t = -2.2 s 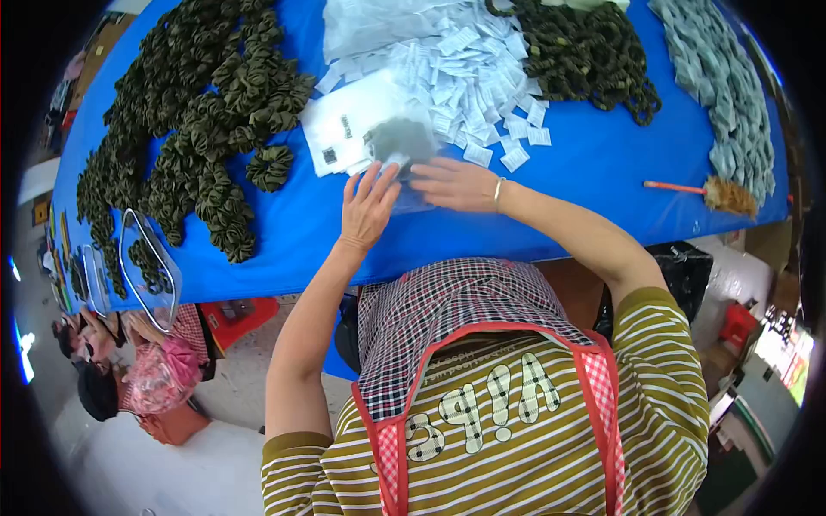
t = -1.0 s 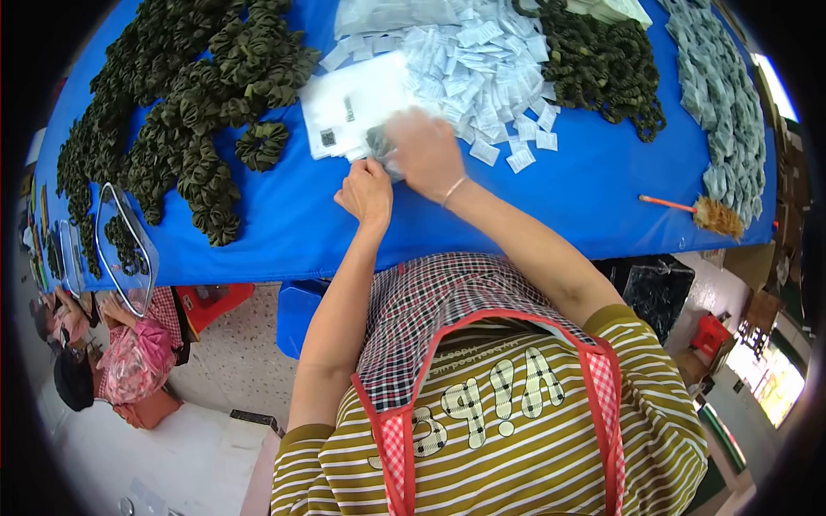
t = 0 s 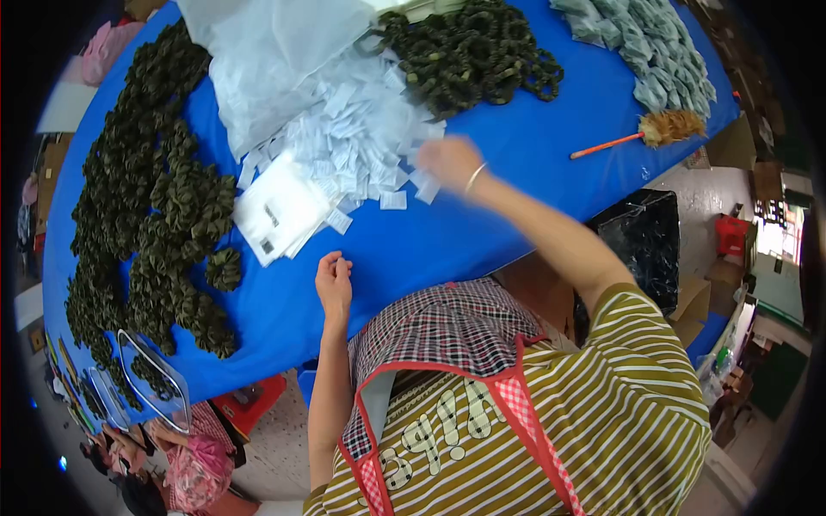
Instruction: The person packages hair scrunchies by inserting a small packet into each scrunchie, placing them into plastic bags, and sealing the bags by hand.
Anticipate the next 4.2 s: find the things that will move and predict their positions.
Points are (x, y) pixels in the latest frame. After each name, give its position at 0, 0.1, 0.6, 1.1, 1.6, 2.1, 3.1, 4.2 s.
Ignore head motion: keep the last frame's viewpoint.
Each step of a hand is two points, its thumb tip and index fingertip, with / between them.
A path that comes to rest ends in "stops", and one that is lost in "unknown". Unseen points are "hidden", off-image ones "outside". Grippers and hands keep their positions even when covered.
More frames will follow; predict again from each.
large dark green scrunchie: (225, 268) (225, 268) (225, 268) (222, 268) (320, 278) (357, 252) (326, 274) (331, 258)
small white packet: (394, 200) (391, 200) (448, 90) (354, 210) (316, 280) (354, 242) (321, 275) (324, 247)
thin dark green hair tie: hidden hidden (465, 80) (363, 223) (323, 273) (355, 246) hidden hidden
clear plastic bag: hidden hidden hidden hidden (266, 218) (267, 222) (277, 290) (296, 242)
left hand: (342, 258)/(341, 253) (343, 258)/(342, 253) (343, 258)/(344, 255) (234, 272)/(223, 275) (300, 284)/(315, 263) (307, 233)/(291, 223) (318, 286)/(312, 281) (335, 277)/(305, 273)
right hand: (422, 160)/(427, 158) (403, 203)/(406, 188) (463, 85)/(458, 79) (364, 204)/(369, 204) (319, 271)/(323, 260) (350, 234)/(346, 227) (324, 269)/(316, 261) (321, 236)/(325, 226)

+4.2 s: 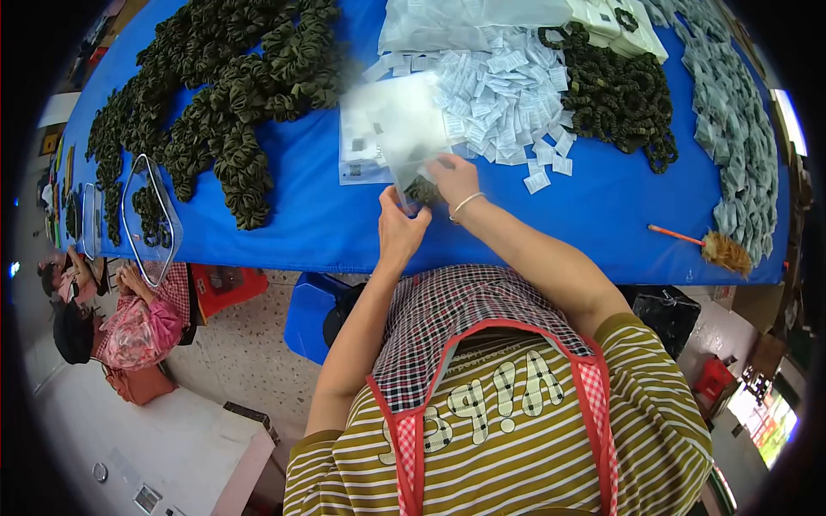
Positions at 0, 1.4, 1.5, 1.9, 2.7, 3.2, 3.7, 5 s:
large dark green scrunchie: (421, 187) (406, 170) (407, 170) (393, 170) (410, 167) (405, 166) (412, 150) (431, 161)
small white packet: (427, 173) (409, 178) (409, 176) (388, 168) (405, 164) (407, 165) (406, 153) hidden
clear plastic bag: (410, 152) (412, 179) (413, 179) (397, 181) (412, 179) (414, 179) (416, 156) (429, 168)
left hand: (423, 205)/(393, 186) (392, 208)/(394, 213) (394, 208)/(396, 214) (408, 206)/(405, 217) (391, 206)/(397, 215) (397, 207)/(409, 212) (402, 196)/(415, 199) (396, 187)/(402, 190)
right hand: (428, 162)/(432, 156) (450, 189)/(457, 186) (448, 191)/(458, 186) (414, 176)/(412, 161) (444, 192)/(447, 181) (408, 230)/(405, 227) (421, 210)/(421, 205) (470, 227)/(470, 225)

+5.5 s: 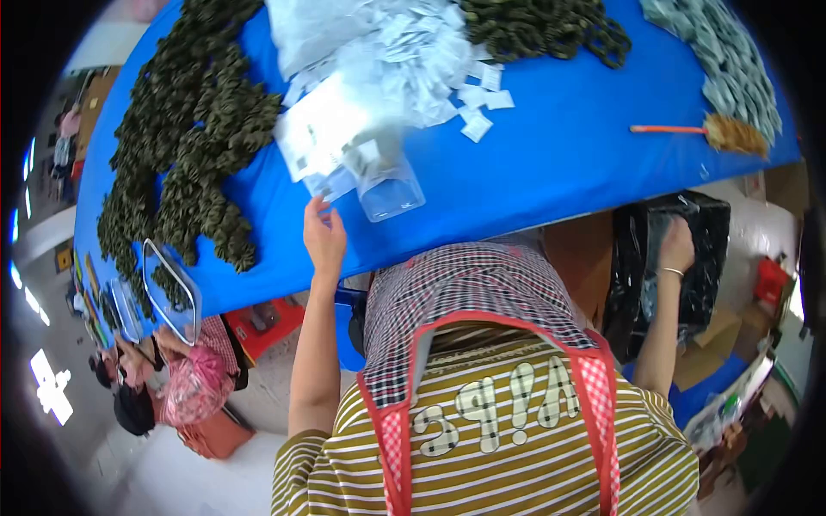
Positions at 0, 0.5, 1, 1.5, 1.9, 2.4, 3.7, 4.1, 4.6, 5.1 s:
large dark green scrunchie: (370, 155) (376, 162) (386, 167) (392, 164) (417, 180) outside hidden hidden hidden hidden
small white packet: (369, 152) (383, 160) (393, 169) (392, 165) (416, 187) hidden hidden hidden hidden hidden
clear plastic bag: (381, 174) (382, 160) (387, 165) (393, 166) (417, 177) outside hidden hidden hidden hidden
large dark green scrunchie: hidden hidden hidden hidden hidden hidden (229, 254) (231, 242) (381, 199) (440, 184)
small white packet: hidden hidden hidden hidden hidden hidden (475, 96) (419, 157) (388, 191) (447, 180)
thin dark green hair tie: hidden hidden hidden hidden hidden hidden (471, 107) (423, 166) (387, 189) (443, 176)
clear plastic bag: (330, 183) (330, 183) (330, 183) (330, 183) (330, 183) (330, 183) (330, 183) (330, 183) (330, 183) (364, 183)
left hand: (343, 207)/(328, 193) (368, 193)/(371, 194) (358, 184)/(369, 197) (369, 183)/(366, 191) (390, 177)/(400, 173) (375, 174)/(370, 171) (261, 211)/(244, 210) (234, 207)/(221, 211) (388, 192)/(392, 182) (396, 217)/(387, 205)
right hand: (666, 223)/(669, 220) (405, 167)/(405, 169) (399, 152)/(410, 151) (393, 172)/(410, 159) (415, 186)/(418, 174) outside (477, 94)/(480, 92) (422, 155)/(417, 140) (395, 183)/(388, 164) (442, 172)/(441, 152)

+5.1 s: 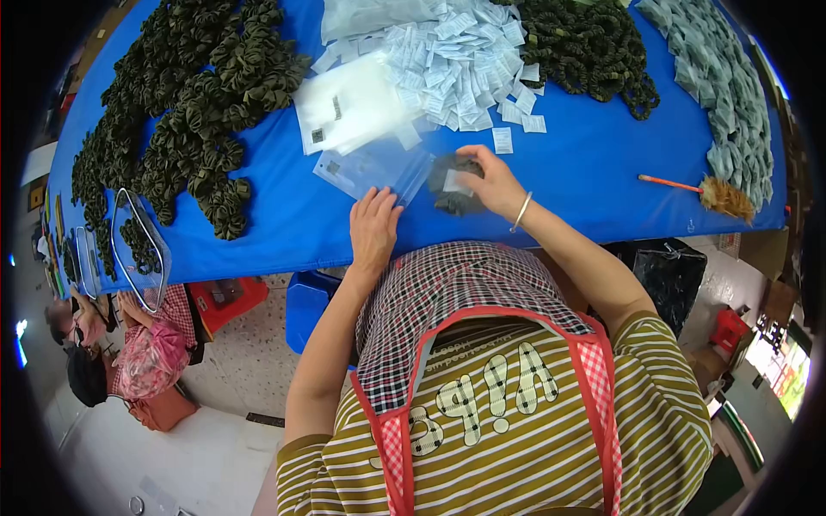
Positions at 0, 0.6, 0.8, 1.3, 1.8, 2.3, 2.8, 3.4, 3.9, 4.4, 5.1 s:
large dark green scrunchie: (454, 184) (405, 185) (404, 186) (402, 178) (398, 167) (383, 161) (368, 151) (372, 155) (375, 153) (389, 150) (397, 162)
small white packet: (458, 182) (412, 184) (411, 186) (403, 157) hidden hidden hidden (367, 161) (368, 157) (384, 160) (404, 164)
clear plastic bag: (374, 169) (355, 165) (355, 161) (390, 137) (374, 154) (368, 160) (367, 161) (376, 168) (377, 160) (397, 171) (402, 165)
left hand: (398, 208)/(392, 195) (380, 175)/(380, 175) (384, 164)/(383, 167) (385, 186)/(377, 179) (406, 196)/(385, 182) (416, 207)/(401, 189) (409, 211)/(391, 190) (373, 196)/(382, 198) (371, 191)/(384, 191) (378, 203)/(372, 196) (383, 208)/(385, 196)
right hand: (456, 174)/(457, 155) (409, 180)/(405, 164) (407, 181)/(402, 158) (403, 154)/(410, 141) (395, 153)/(411, 127) (385, 155)/(406, 131) (383, 157)/(397, 130) (411, 188)/(413, 185) (391, 215)/(390, 212) (652, 304)/(654, 304) (415, 195)/(414, 190)

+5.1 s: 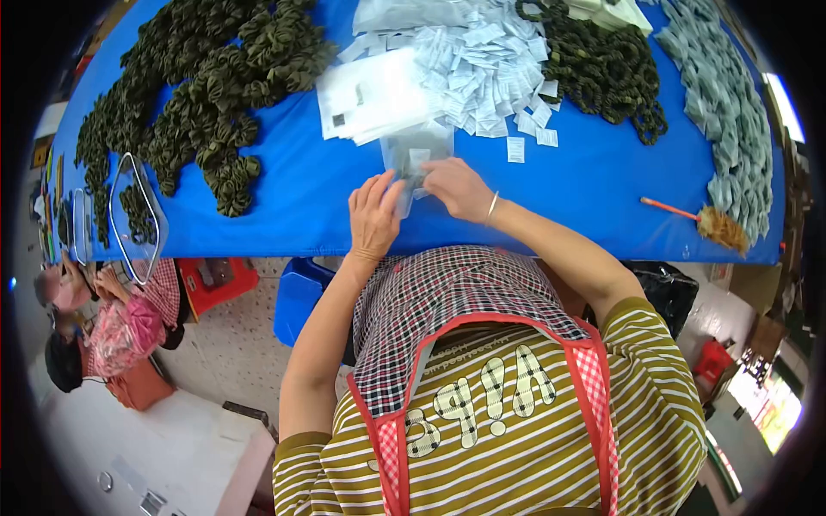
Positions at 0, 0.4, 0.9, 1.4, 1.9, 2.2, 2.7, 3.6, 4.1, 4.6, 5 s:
small white packet: (419, 160) (421, 168) (400, 162) (415, 172) (412, 173) (409, 175) hidden hidden hidden hidden hidden
large dark green scrunchie: hidden hidden hidden hidden (244, 169) (244, 169) (244, 169) (244, 169) (238, 172) (410, 178) (433, 192)
small white packet: hidden hidden hidden (548, 138) (548, 138) (548, 138) (548, 138) (540, 147) (513, 160) (479, 177) (448, 193)
left hand: (394, 201)/(398, 189) (390, 195)/(392, 189) (384, 190)/(383, 190) (382, 183)/(380, 196) (388, 179)/(384, 195) (389, 181)/(384, 190) (389, 186)/(384, 193) (388, 186)/(383, 192) (241, 189)/(223, 178) (401, 172)/(412, 168) (433, 181)/(436, 176)
right hand: (428, 191)/(427, 186) (454, 204)/(450, 196) (438, 176)/(442, 173) (439, 152)/(445, 151) (418, 184)/(409, 161) (423, 174)/(435, 165) (639, 92)/(635, 93) (539, 147)/(545, 144) (552, 94)/(554, 94) (417, 163)/(412, 154) (436, 177)/(436, 161)

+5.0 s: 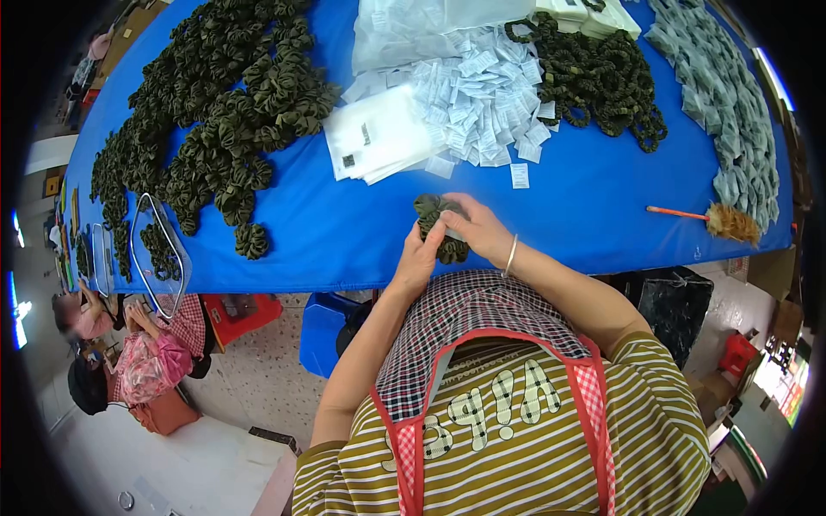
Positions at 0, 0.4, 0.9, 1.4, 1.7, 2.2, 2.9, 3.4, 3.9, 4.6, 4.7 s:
large dark green scrunchie: (441, 228) (457, 209) (498, 210) (437, 237) (435, 232) (413, 253) (412, 249) (422, 231) (412, 204) (398, 203) (401, 202)
small white packet: (456, 228) (469, 206) (507, 209) (444, 237) (439, 232) hidden hidden hidden hidden (396, 200) (401, 200)
clear plastic bag: (382, 133) (382, 133) (390, 200) (376, 204) (376, 212) (379, 208) (371, 203) (382, 182) (386, 202) (395, 215) (400, 215)
left hand: (440, 219)/(444, 212) (426, 190)/(427, 191) (375, 217)/(372, 205) (401, 226)/(397, 214) (392, 222)/(391, 220) (393, 223)/(388, 218) (377, 223)/(377, 215) (393, 221)/(389, 217) (411, 229)/(404, 232) (423, 250)/(417, 231) (425, 254)/(421, 236)
right hand: (443, 214)/(443, 197) (459, 196)/(457, 185) (497, 199)/(496, 188) (436, 231)/(427, 213) (427, 233)/(421, 215) (419, 250)/(407, 241) (417, 247)/(406, 233) (415, 212)/(416, 196) (419, 189)/(430, 171) (408, 217)/(422, 181) (411, 215)/(425, 184)

